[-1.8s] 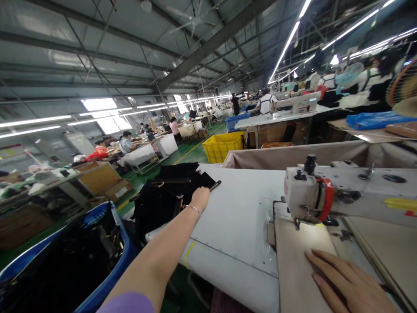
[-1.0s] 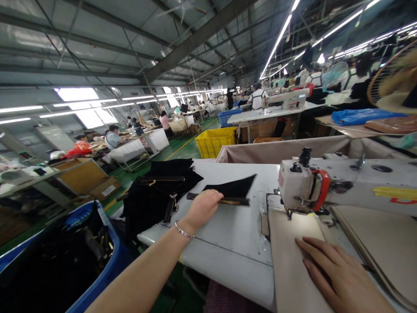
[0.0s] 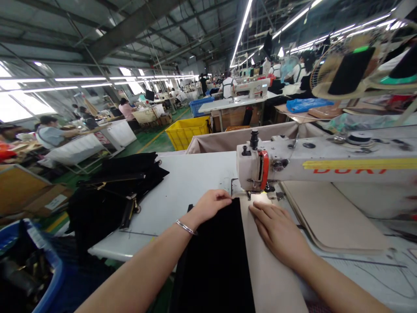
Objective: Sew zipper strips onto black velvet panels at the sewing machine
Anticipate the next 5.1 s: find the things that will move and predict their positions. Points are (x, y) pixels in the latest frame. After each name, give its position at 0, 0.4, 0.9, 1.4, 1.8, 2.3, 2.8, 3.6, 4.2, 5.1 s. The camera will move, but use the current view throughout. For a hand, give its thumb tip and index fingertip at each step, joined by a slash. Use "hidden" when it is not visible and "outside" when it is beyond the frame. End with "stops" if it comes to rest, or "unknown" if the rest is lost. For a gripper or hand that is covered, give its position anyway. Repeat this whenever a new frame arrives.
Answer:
black velvet panel with zipper: (214, 259) (233, 260) (235, 261) (233, 260) (232, 237) (230, 229) (229, 223) (229, 199) (227, 188) (227, 187)
beige bag panel: (268, 270) (278, 269) (277, 269) (275, 267) (272, 245) (274, 246) (271, 231) (267, 211) (264, 204) (264, 203)
left hand: (231, 202)/(231, 203) (245, 202)/(244, 203) (248, 204)/(248, 202) (248, 216)/(253, 207) outside/(265, 294) (256, 288)/(267, 256) (259, 282)/(266, 257) (251, 242)/(259, 240) (247, 222)/(255, 218) (245, 221)/(255, 219)
right hand: (260, 222)/(250, 209) (257, 222)/(252, 206) (256, 223)/(252, 207) (256, 221)/(252, 206) (275, 295)/(266, 264) (285, 300)/(270, 278) (285, 281)/(267, 261) (277, 258)/(262, 237) (267, 239)/(259, 223) (272, 233)/(257, 222)

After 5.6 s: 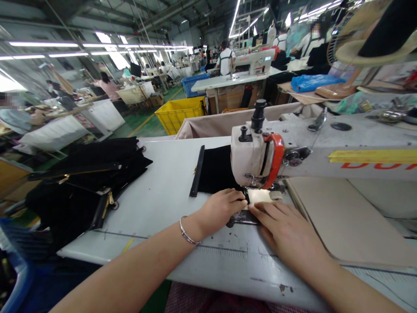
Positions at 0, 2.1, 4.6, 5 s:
beige bag panel: (349, 220) (338, 217) hidden (267, 277)
black velvet panel with zipper: hidden hidden (96, 140) (206, 265)
left hand: (241, 207)/(248, 207) (235, 205)/(239, 190) (80, 174)/(84, 156) (194, 228)/(205, 226)
right hand: (262, 222)/(251, 209) (342, 231)/(380, 205) unknown

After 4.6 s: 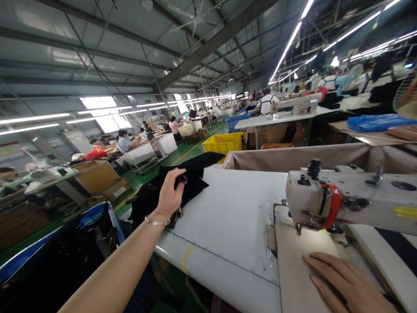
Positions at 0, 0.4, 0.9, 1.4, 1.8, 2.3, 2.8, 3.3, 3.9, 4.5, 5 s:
beige bag panel: hidden outside outside outside outside outside (343, 311) outside (337, 287) (327, 257) (321, 245)
black velvet panel with zipper: (194, 168) (263, 289) (269, 306) (281, 309) (281, 310) (279, 307) (276, 275) (271, 264) (273, 256) (270, 230) (269, 211)
left hand: (183, 187)/(187, 177) (251, 249)/(260, 251) (294, 242)/(293, 241) (291, 232)/(291, 233) (293, 233)/(294, 234) (297, 251)/(304, 245) outside outside outside (302, 299)/(314, 302) (296, 260)/(307, 261)

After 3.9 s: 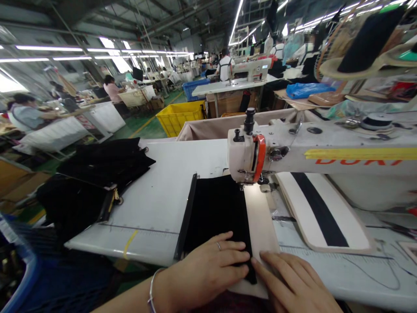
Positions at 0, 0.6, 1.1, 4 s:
beige bag panel: (262, 226) (258, 205) (256, 196) hidden
black velvet panel with zipper: (216, 217) (216, 195) (216, 177) hidden
beige bag panel with black stripe: (321, 210) (321, 210) (321, 210) (257, 257)
left hand: (238, 280)/(250, 275) (237, 244)/(246, 242) (236, 214)/(244, 212) (244, 228)/(249, 210)
right hand: (278, 288)/(256, 264) (270, 260)/(252, 242) (259, 233)/(249, 216) (293, 274)/(285, 249)

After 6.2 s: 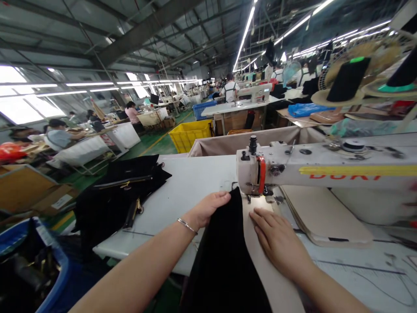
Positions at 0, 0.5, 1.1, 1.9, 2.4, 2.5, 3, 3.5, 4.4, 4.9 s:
beige bag panel with black stripe: (270, 265) (279, 276) (279, 277) (277, 275) (272, 250) (272, 252) (272, 249) (269, 232) (264, 210) (261, 203)
black velvet panel with zipper: (225, 256) (233, 267) (236, 262) (233, 261) (229, 245) (229, 247) (225, 234) (229, 223) (226, 195) (226, 182)
left hand: (233, 198)/(236, 204) (246, 210)/(245, 211) (246, 203)/(247, 203) (247, 220)/(252, 211) (246, 310)/(258, 304) (245, 312)/(257, 306) (258, 268)/(264, 242) (256, 282)/(263, 274) (246, 232)/(254, 229) (245, 211)/(250, 212)
right hand: (259, 231)/(251, 215) (256, 230)/(252, 212) (255, 229)/(253, 209) (256, 230)/(253, 212) (290, 312)/(266, 283) (287, 312)/(265, 288) outside/(266, 294) (280, 291)/(265, 272) (266, 243)/(256, 229) (261, 224)/(254, 211)

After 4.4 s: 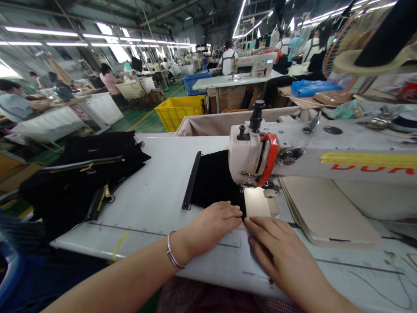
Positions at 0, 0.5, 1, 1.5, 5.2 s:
beige bag panel with black stripe: (257, 202) (254, 192) (253, 190) (252, 190) hidden
black velvet panel with zipper: (214, 183) (214, 167) (214, 161) (212, 160) (209, 145)
beige bag panel: (329, 209) (329, 209) (329, 209) (329, 209) (252, 274)
left hand: (235, 226)/(244, 223) (235, 201)/(241, 202) (234, 192)/(240, 194) (233, 191)/(240, 193) (245, 229)/(247, 207)
right hand: (257, 240)/(246, 224) (252, 216)/(245, 202) (251, 209)/(245, 194) (250, 208)/(244, 193) (286, 303)/(278, 257)

